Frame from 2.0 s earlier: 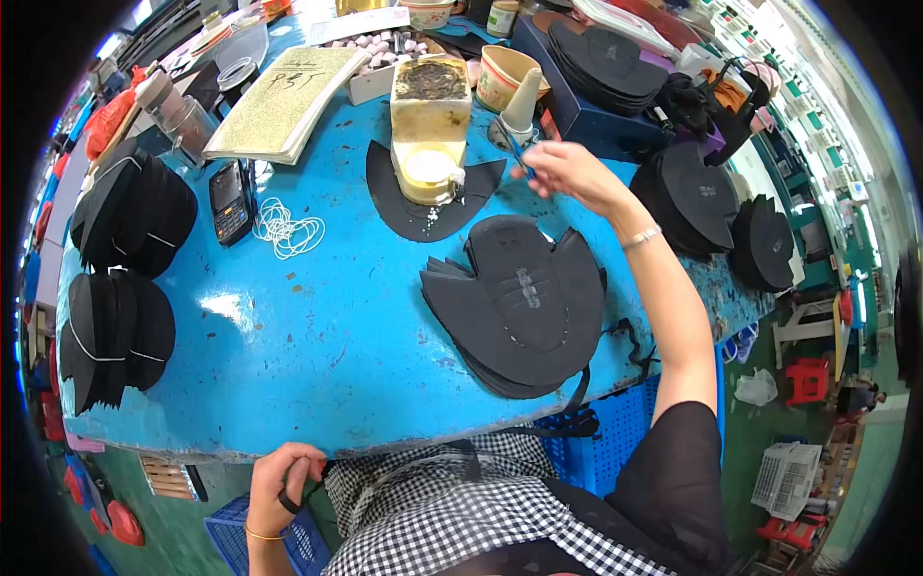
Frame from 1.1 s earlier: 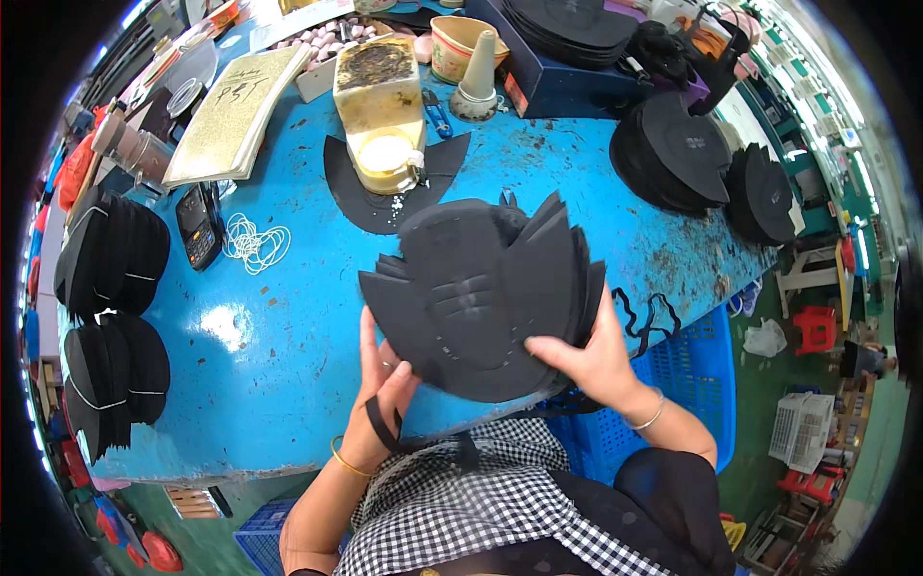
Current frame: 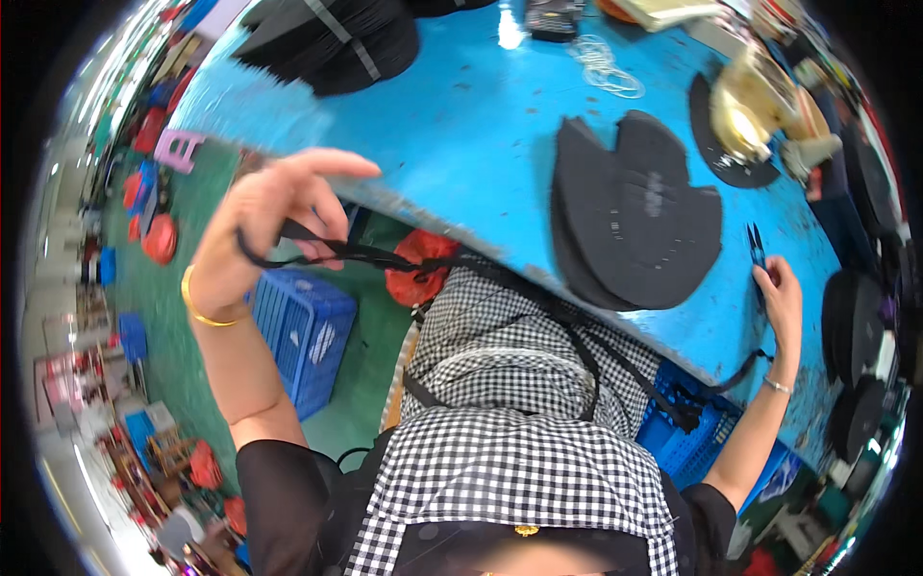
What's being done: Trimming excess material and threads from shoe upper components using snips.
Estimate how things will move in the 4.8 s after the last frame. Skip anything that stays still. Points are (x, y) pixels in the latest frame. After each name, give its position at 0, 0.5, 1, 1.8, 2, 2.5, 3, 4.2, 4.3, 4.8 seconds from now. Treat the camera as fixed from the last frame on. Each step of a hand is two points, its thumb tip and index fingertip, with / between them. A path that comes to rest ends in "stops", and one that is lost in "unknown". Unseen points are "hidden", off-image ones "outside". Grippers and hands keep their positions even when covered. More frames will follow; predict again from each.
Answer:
blue thread snips: (757, 253) (399, 293) (363, 366) (412, 307) (422, 295) (399, 295) (429, 278) (754, 282) (747, 298) (747, 298)
long black ribbon: (353, 253) (324, 431) (401, 403) (403, 266) (388, 269) (394, 299) (405, 304) (542, 307) (530, 218) (639, 327)
left hand: (278, 154)/(355, 169) (184, 538)/(248, 512) (302, 359)/(312, 332) (377, 258)/(390, 259) (374, 286)/(390, 293) (388, 299)/(405, 308) (390, 306)/(413, 293) (529, 203)/(530, 216) (518, 104)/(537, 133) (604, 197)/(603, 198)
right hand: (757, 270)/(764, 270) (402, 304)/(405, 316) (366, 379)/(357, 378) (399, 351)/(389, 345) (418, 275)/(419, 294) (396, 282)/(404, 304) (428, 265)/(420, 285) (761, 288)/(770, 272) (684, 328)/(683, 304) (431, 340)/(447, 294)

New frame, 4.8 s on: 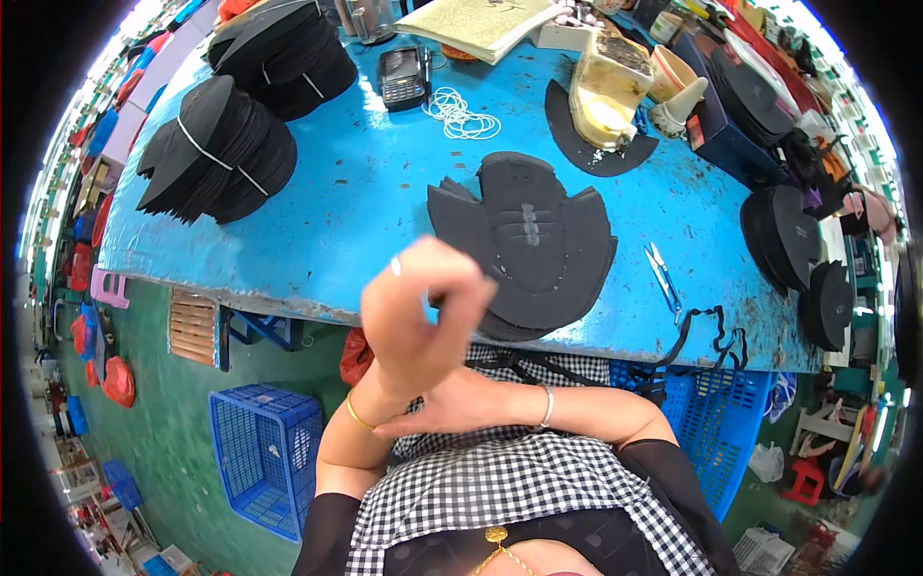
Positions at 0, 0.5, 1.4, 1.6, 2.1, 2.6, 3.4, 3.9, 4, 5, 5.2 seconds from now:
stack of black shoe uppers: (525, 248) (531, 251) (529, 279) (527, 288) (513, 291) (521, 287) (521, 290) (543, 291) (545, 292) (545, 281) (545, 281)
blue thread snips: (663, 278) (663, 278) (663, 278) (663, 278) (663, 278) (663, 278) (616, 224) (626, 224) (625, 220) (660, 320) (669, 317)
long black ribbon: (526, 367) (496, 359) (439, 284) (434, 290) (410, 297) (258, 287) (362, 316) (402, 333) (405, 333) (482, 282) (500, 270)
left hand: (460, 271)/(460, 272) (486, 392)/(494, 389) (454, 315)/(458, 304) (445, 242)/(454, 234) (398, 259)/(412, 253) (170, 206)/(187, 195) (410, 271)/(408, 277) (490, 228)/(489, 231) (491, 232)/(489, 236) unknown
right hand: (380, 423)/(382, 378) (511, 190)/(513, 158) (584, 285)/(559, 291) (548, 345)/(521, 335) (542, 372)/(510, 348) (657, 284)/(661, 266) (616, 230)/(615, 241) (630, 233)/(628, 244) (629, 230)/(629, 241) (661, 337)/(659, 335) (660, 336)/(651, 337)

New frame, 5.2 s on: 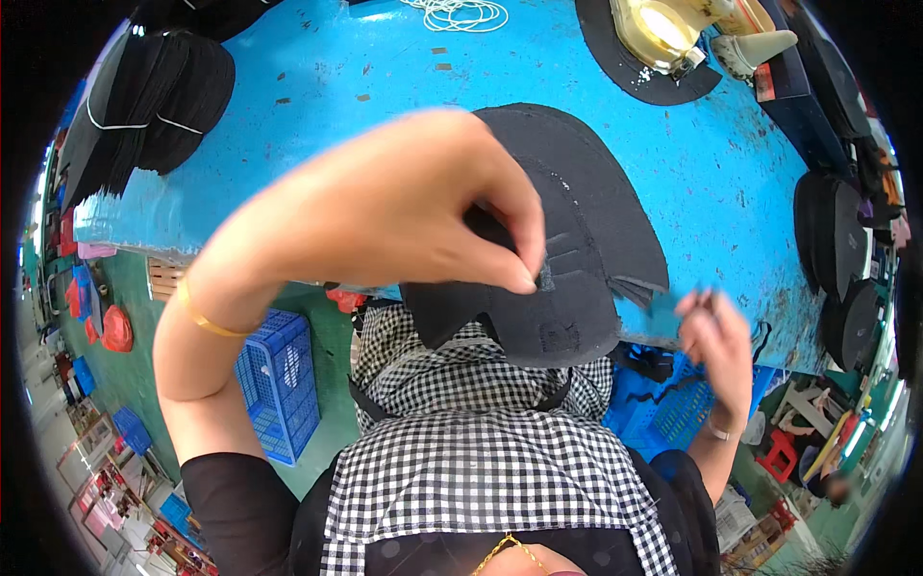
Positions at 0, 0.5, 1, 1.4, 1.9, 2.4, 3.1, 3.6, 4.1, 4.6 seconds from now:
blue thread snips: (702, 304) (710, 219) (709, 219) (721, 220) (572, 281) (571, 275) (568, 223) (476, 294) (631, 272) (745, 258)
long black ribbon: (490, 230) (368, 284) (372, 289) (369, 287) (534, 233) (381, 273) (380, 275) (356, 214) (345, 218) (368, 283)
black shoe upper: (560, 252) (560, 252) (560, 252) (560, 252) (560, 252) (560, 252) (560, 252) (560, 252) (702, 219) (671, 236)
left hand: (498, 276)/(494, 255) (535, 292)/(538, 279) (528, 280)/(527, 268) (531, 254)/(531, 243) (533, 252)/(532, 238) (525, 220)/(519, 195) (513, 210)/(520, 192) (449, 35)/(471, 36) (441, 99)/(425, 99) (527, 260)/(527, 249)
right hand: (684, 314)/(673, 311) (705, 220)/(696, 219) (702, 221)/(695, 217) (710, 221)/(703, 215) (597, 284)/(604, 274) (591, 270)/(603, 261) (567, 243)/(589, 210) (528, 298)/(513, 246) (760, 261)/(744, 232) (734, 269)/(733, 252)

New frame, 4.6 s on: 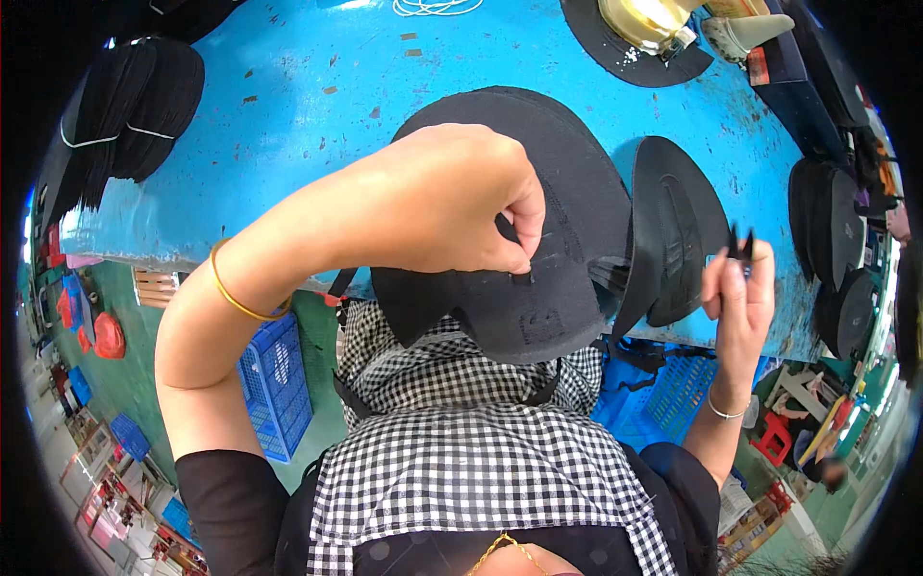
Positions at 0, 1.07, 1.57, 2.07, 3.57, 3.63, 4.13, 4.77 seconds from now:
blue thread snips: (740, 252) (563, 211) (475, 293) hidden (570, 273) (571, 273) (552, 262) (559, 208)
long black ribbon: (343, 281) (346, 265) (320, 231) (312, 246) (343, 286) (344, 286) (351, 271) (350, 272)
black shoe upper: (526, 242) (526, 242) (526, 242) (757, 182) (691, 195) stops
left hand: (509, 253)/(509, 242) (482, 203)/(487, 184) (442, 85)/(460, 75) (470, 154)/(461, 140) (511, 249)/(511, 238) (508, 250)/(508, 237) (483, 212)/(482, 194) (474, 198)/(487, 179)
right hand: (728, 262)/(726, 245) (563, 224)/(593, 190) (524, 290)/(514, 242) (800, 289)/(791, 233) (592, 277)/(600, 264) (587, 277)/(595, 264) (578, 257)/(586, 246) (564, 223)/(583, 191)

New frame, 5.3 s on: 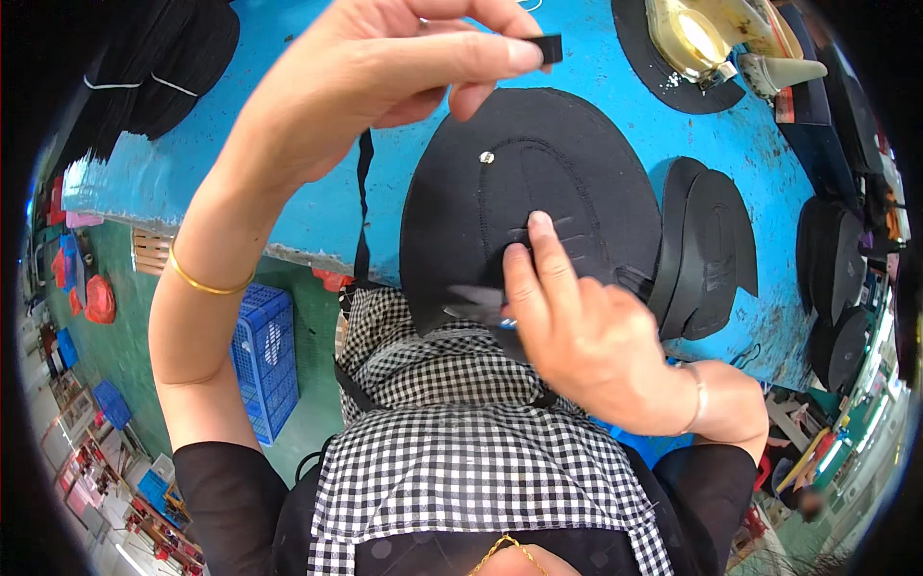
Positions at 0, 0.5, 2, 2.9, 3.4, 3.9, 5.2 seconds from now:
blue thread snips: (486, 307) (803, 268) (589, 267) (544, 272) (711, 303) (774, 318) (580, 204)
long black ribbon: (363, 202) (390, 195) (373, 261) (377, 239) (305, 213) (374, 262) (384, 246)
black shoe upper: (531, 219) (731, 205) (714, 235) (714, 235) (714, 235) hidden hidden
left hand: (523, 44)/(532, 54) (477, 64)/(469, 62) (527, 217)/(520, 191) (542, 127)/(532, 132) outside (540, 248)/(538, 232) (518, 186)/(520, 170)
right hand: (538, 298)/(540, 256) (775, 276)/(771, 238) (606, 269)/(615, 255) (581, 280)/(573, 242) (549, 238)/(558, 213) (777, 310)/(770, 292) (578, 224)/(601, 194)

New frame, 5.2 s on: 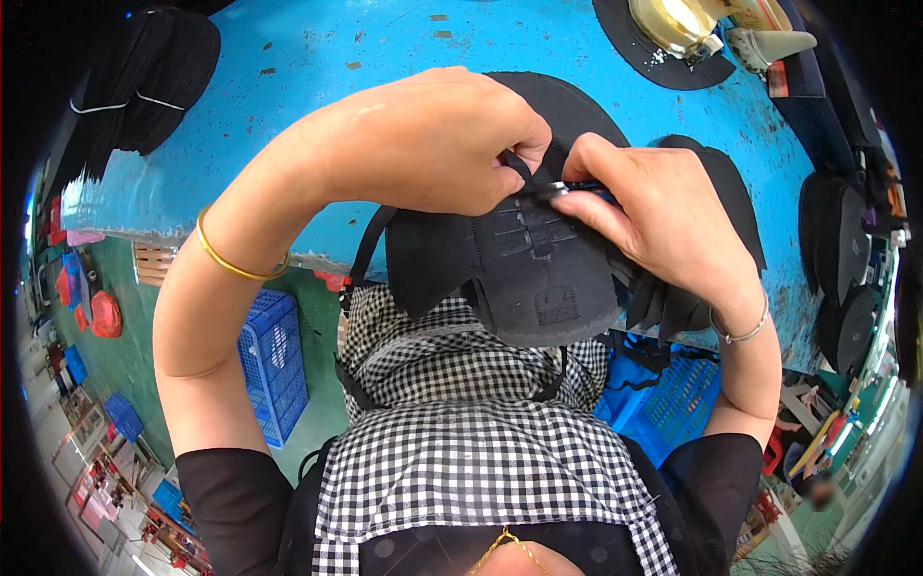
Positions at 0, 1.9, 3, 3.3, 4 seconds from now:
blue thread snips: (567, 189) (720, 235) (570, 197) (570, 191) hidden
long black ribbon: (369, 242) (356, 254) (363, 240) (365, 238) (343, 222)
black shoe upper: hidden (518, 223) (518, 223) (518, 223) (749, 192)
left hand: (501, 173)/(503, 157) (516, 235)/(513, 218) (507, 179)/(507, 167) (512, 163)/(511, 152) (532, 84)/(526, 79)
right hand: (565, 209)/(589, 177) (710, 241)/(706, 220) (572, 219)/(604, 187) (577, 210)/(592, 181) (795, 275)/(793, 237)

